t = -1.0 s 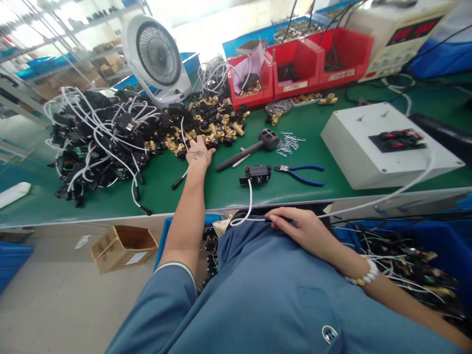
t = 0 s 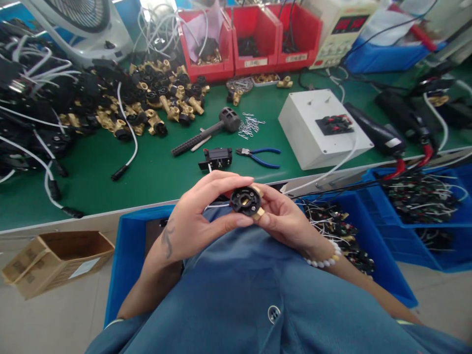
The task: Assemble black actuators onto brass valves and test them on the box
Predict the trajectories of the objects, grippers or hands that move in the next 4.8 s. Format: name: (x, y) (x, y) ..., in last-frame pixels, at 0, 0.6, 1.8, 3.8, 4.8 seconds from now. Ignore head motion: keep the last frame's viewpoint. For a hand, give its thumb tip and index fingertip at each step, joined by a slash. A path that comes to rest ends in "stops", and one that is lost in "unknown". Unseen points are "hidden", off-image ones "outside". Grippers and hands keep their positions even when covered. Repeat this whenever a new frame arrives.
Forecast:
brass valve with black collar: (248, 202) (254, 200) (253, 193) (277, 204) (243, 177)
black actuator with white cable: (217, 158) (217, 158) (233, 168) (267, 171) (235, 159)
left hand: (252, 219)/(258, 180) (209, 152)/(207, 139) (227, 177)/(229, 157) (285, 217)/(263, 165) (249, 186)/(228, 153)
right hand: (256, 217)/(239, 186) (251, 217)/(246, 185) (257, 206)/(251, 185) (309, 144)/(266, 148) unknown

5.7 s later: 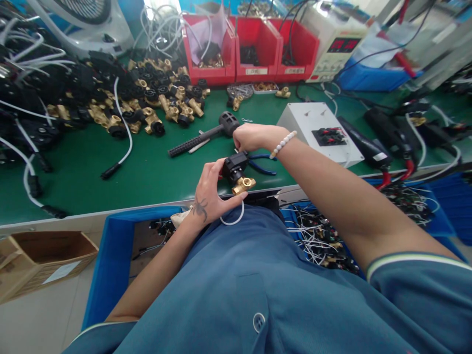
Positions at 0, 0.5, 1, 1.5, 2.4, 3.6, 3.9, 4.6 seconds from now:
brass valve with black collar: (243, 183) (241, 187) (249, 197) (252, 202) (253, 200) (243, 181) stops
black actuator with white cable: (235, 165) (233, 168) (238, 173) (239, 177) (240, 177) (237, 166) (239, 164) (240, 163)
blue-handled pliers: (260, 163) (260, 163) hidden hidden hidden (269, 166) (381, 97) (330, 118)
small metal retaining clip: hidden (252, 132) (248, 178) (245, 186) (245, 184) (239, 167) stops
left hand: (247, 193)/(229, 160) (247, 195)/(226, 160) (257, 205)/(237, 160) (256, 207)/(241, 164) (257, 206)/(244, 165) (247, 188)/(234, 154) stops
right hand: (244, 154)/(239, 151) (249, 132)/(249, 135) (259, 169)/(253, 176) (258, 176)/(247, 185) (257, 175)/(248, 182) (274, 168)/(275, 154) (293, 146)/(289, 137) (299, 137)/(300, 129)

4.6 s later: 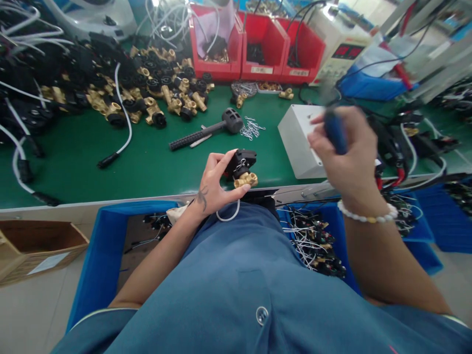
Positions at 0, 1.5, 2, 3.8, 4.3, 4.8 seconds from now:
blue-handled pliers: (333, 122) (295, 159) (307, 157) (274, 172) (301, 154) (339, 130)
left hand: (248, 189)/(238, 151) (247, 191)/(244, 151) (249, 191)/(243, 154) (249, 191)/(244, 153) (248, 190)/(244, 154) (250, 191)/(248, 154)
right hand: (301, 139)/(303, 131) (290, 166)/(289, 149) (298, 165)/(293, 152) (295, 166)/(287, 158) unknown

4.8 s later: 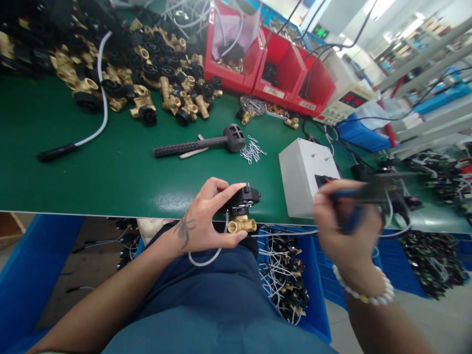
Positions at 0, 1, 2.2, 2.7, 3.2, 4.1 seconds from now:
brass valve with black collar: (241, 223) (226, 207) (229, 208) (229, 209) (230, 210) (228, 212)
black actuator with white cable: (242, 198) (222, 184) (227, 185) (228, 185) (228, 187) (227, 189)
blue-handled pliers: (361, 195) (259, 201) stops
black rubber mallet: (218, 143) (218, 143) (369, 174) hidden hidden (292, 181)
small metal retaining clip: (242, 206) (225, 192) stops
left hand: (241, 228)/(247, 185) (228, 216)/(225, 172) (229, 214)/(227, 172) (231, 215)/(228, 172) stops
right hand: (318, 196)/(316, 188) (232, 172)/(230, 165) (346, 200)/(320, 208) unknown

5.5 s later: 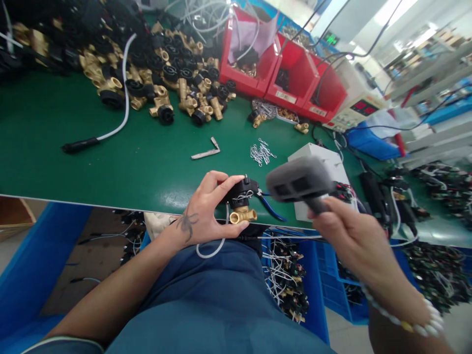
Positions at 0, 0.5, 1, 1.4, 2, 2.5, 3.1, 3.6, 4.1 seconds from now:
black rubber mallet: (305, 188) (428, 174) (280, 196) (279, 196) (377, 170) (291, 199) (276, 202) (249, 173) (242, 194)
left hand: (243, 218)/(246, 178) (243, 219)/(246, 179) (242, 219)/(246, 179) (242, 219)/(245, 180) (242, 220)/(247, 181) (243, 218)/(247, 180) (243, 218)/(247, 180) (245, 220)/(247, 186) (245, 221)/(246, 193)
right hand: (320, 209)/(317, 223) (405, 192)/(354, 219) (328, 209)/(327, 234) (307, 207)/(308, 237) (350, 199)/(326, 232) (314, 210)/(312, 238) (302, 214)/(306, 239) (248, 201)/(255, 200) (255, 201)/(254, 203)

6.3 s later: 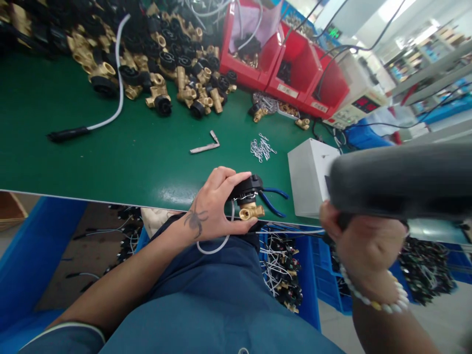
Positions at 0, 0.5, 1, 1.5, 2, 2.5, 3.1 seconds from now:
black rubber mallet: hidden (274, 198) (309, 190) (356, 180) (264, 172) (262, 159) (380, 178)
left hand: (251, 214)/(252, 176) (249, 214)/(251, 176) (249, 213)/(250, 176) (248, 214)/(250, 175) (248, 216)/(249, 181) (250, 216)/(248, 180) (249, 210)/(234, 197)

